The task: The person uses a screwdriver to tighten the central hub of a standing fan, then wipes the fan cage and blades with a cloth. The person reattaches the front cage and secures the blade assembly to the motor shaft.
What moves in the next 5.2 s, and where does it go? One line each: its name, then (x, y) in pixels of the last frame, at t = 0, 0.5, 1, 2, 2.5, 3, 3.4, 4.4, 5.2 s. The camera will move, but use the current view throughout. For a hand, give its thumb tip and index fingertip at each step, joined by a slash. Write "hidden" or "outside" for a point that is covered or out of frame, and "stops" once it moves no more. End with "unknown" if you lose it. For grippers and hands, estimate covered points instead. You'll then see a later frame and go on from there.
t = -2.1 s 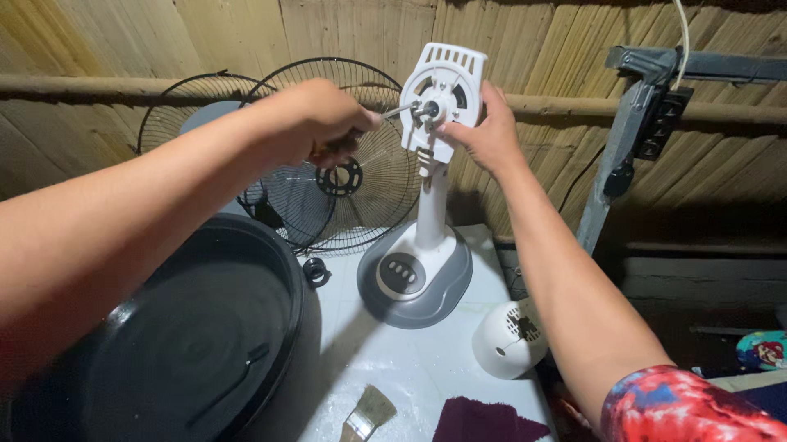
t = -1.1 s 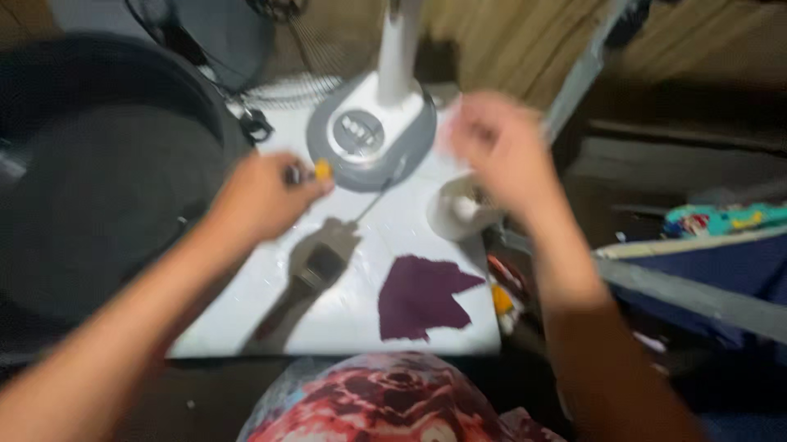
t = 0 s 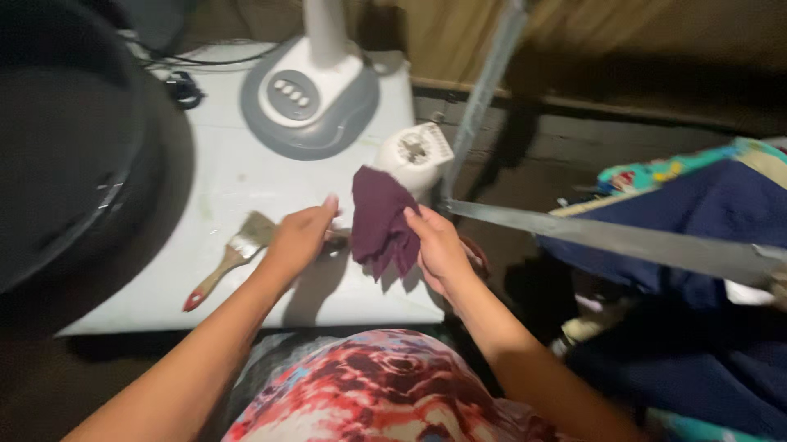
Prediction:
black and yellow screwdriver: (341, 239) (366, 248) stops
purple cloth: (382, 223) (255, 91) outside outside outside outside (286, 348) (253, 216) hidden
black wire fan cage with ring hub: (215, 49) (215, 49) (215, 49) outside outside (160, 257) (140, 408) (303, 209) (101, 354)
left hand: (337, 208)/(342, 218) (202, 65)/(256, 71) outside outside outside outside (320, 241)/(310, 189) (299, 225)/(301, 173) outside
right hand: (404, 214)/(390, 206) (325, 73)/(317, 71) outside outside outside (347, 112)/(299, 159) (432, 143)/(358, 185) (530, 101)/(429, 168) (372, 150)/(302, 200)

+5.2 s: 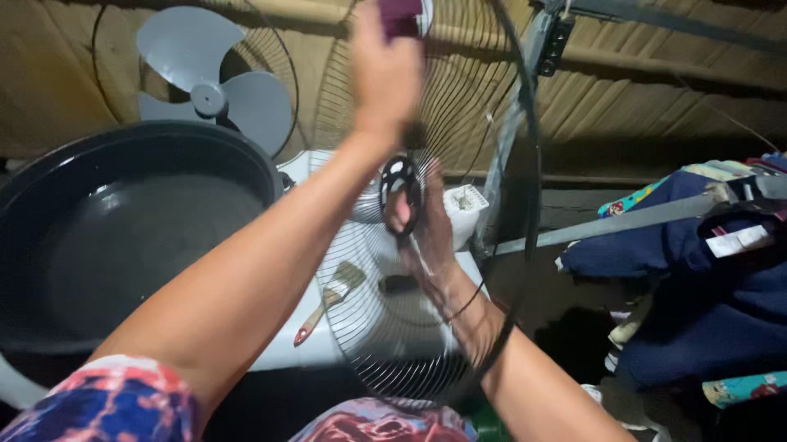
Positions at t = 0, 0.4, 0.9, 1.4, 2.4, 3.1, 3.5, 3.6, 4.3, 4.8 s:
purple cloth: (400, 17) (421, 251) (395, 70) (146, 85) (398, 134) (382, 126) (350, 236) (368, 263) (404, 339) (336, 267)
black wire fan cage with ring hub: (401, 195) (442, 163) (404, 177) (424, 156) (346, 274) (332, 235) (386, 165) (397, 153) (400, 161) (439, 160)
left hand: (403, 51)/(394, 16) (410, 241)/(411, 221) (400, 101)/(402, 93) (152, 83)/(193, 68) (390, 144)/(374, 138) (361, 118)/(364, 118) (330, 232)/(330, 209) (347, 259)/(350, 232) (365, 316)/(365, 288) (304, 254)/(319, 242)
right hand: (440, 169)/(409, 196) (492, 133)/(457, 177) (420, 146)/(407, 174) (408, 132)/(421, 178) (309, 307)/(353, 294) (303, 257)/(334, 240) (353, 153)/(387, 175) (365, 134)/(394, 163) (414, 120)/(403, 163) (473, 130)/(446, 154)

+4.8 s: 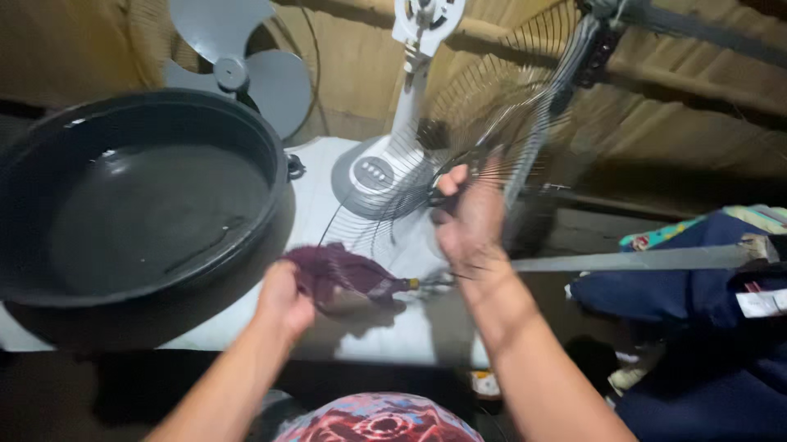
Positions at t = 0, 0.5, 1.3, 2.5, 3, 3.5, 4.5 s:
purple cloth: (338, 276) (337, 129) (340, 117) stops
black wire fan cage with ring hub: (461, 178) (522, 201) (475, 173) (395, 38) (402, 41) (403, 30) (408, 37)
left hand: (307, 253)/(324, 242) (356, 163)/(347, 148) (370, 106)/(374, 109) (308, 115)/(334, 127) (292, 76)/(299, 88) (295, 64)/(315, 79) (325, 103)/(346, 112)
right hand: (502, 151)/(470, 173) (565, 172)/(538, 185) (495, 131)/(494, 175) (524, 70)/(520, 62) (538, 56)/(534, 50) outside outside

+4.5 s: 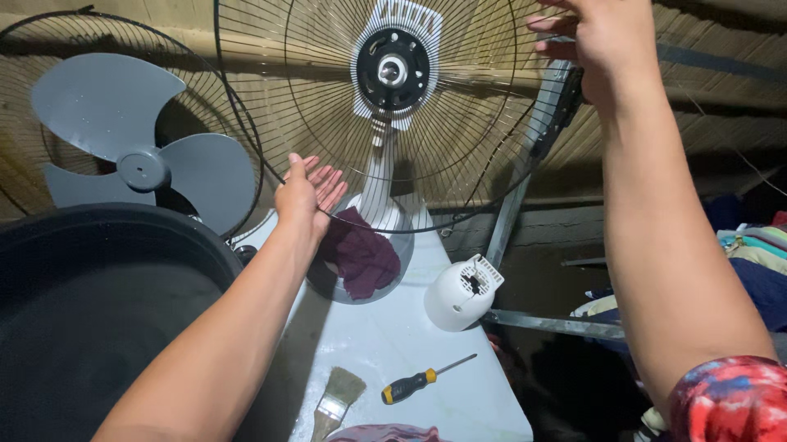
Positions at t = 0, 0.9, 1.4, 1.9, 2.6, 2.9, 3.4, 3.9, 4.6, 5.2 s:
black wire fan cage with ring hub: (392, 70) (387, 67) (388, 66) (395, 73) (399, 81) (405, 81) (399, 81) (401, 79) (410, 78) (412, 77)
black plastic lock nut: (246, 255) (246, 255) (246, 255) (246, 255) (246, 255) (246, 255) (246, 255) (246, 255) (244, 249) (467, 141)
left hand: (291, 157)/(317, 158) (288, 158)/(314, 158) (292, 157)/(313, 161) (300, 166)/(319, 169) (333, 197)/(341, 199) (335, 199)/(347, 199) (342, 201)/(354, 209) (324, 261)/(310, 245) (280, 255)/(271, 252) (418, 176)/(404, 136)
right hand: outside outside/(539, 3) (494, 4)/outside (388, 78)/(391, 78) (403, 93)/(405, 76) (413, 89)/(412, 72) (402, 92)/(408, 78) (398, 88)/(408, 79) (404, 92)/(414, 81) (408, 92)/(430, 75)

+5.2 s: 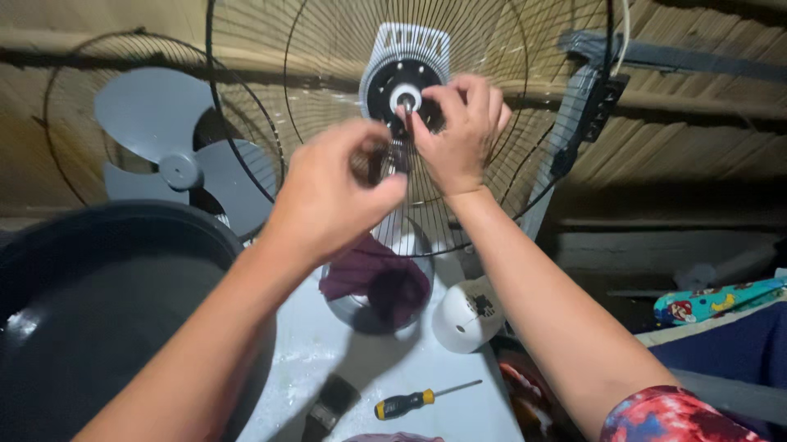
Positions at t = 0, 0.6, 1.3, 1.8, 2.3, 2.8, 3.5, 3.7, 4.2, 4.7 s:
black wire fan cage with ring hub: (406, 98) (418, 97) (420, 106) (407, 103) stops
black plastic lock nut: (379, 161) (418, 104) (420, 112) (416, 109) (414, 107) (408, 103) (402, 107) stops
left hand: (397, 190)/(387, 153) (427, 121)/(409, 75) (430, 125)/(404, 91) (395, 125)/(385, 63) (375, 132)/(363, 101) (385, 136)/(371, 102) (395, 140)/(372, 93) (394, 140)/(362, 88) (389, 142)/(366, 100) (387, 136)/(375, 77)
right hand: (408, 111)/(427, 95) (437, 114)/(441, 88) (441, 106)/(435, 82) (436, 127)/(434, 104) (439, 141)/(441, 112) (424, 133)/(433, 105) (413, 136)/(428, 128) (419, 141)/(430, 102) (418, 141)/(433, 112) (414, 144)/(431, 77)

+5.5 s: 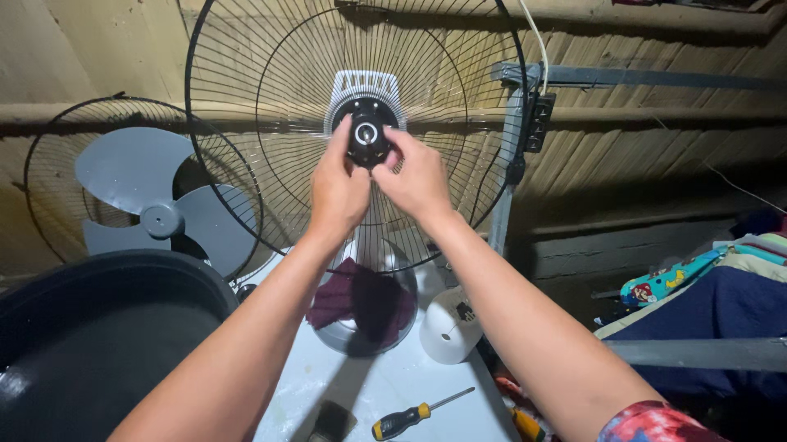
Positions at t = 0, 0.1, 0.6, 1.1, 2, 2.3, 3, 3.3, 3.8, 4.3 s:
black plastic lock nut: (366, 134) (365, 133) (368, 131) (368, 132) (370, 134) (374, 134) (379, 133) (380, 134) stops
left hand: (358, 166)/(343, 116) (360, 167)/(341, 121) (356, 167)/(343, 128) (352, 172)/(333, 131) (355, 157)/(355, 142) (355, 150)/(362, 117) (356, 152)/(354, 128) (369, 147)/(371, 113) (356, 148)/(358, 130) (363, 147)/(372, 120)
right hand: (379, 167)/(384, 141) (383, 168)/(384, 153) (385, 160)/(393, 133) (383, 158)/(393, 133) (366, 155)/(376, 108) (372, 169)/(394, 145) (377, 157)/(393, 115) (381, 152)/(401, 142) (373, 159)/(389, 116) (377, 156)/(401, 118)

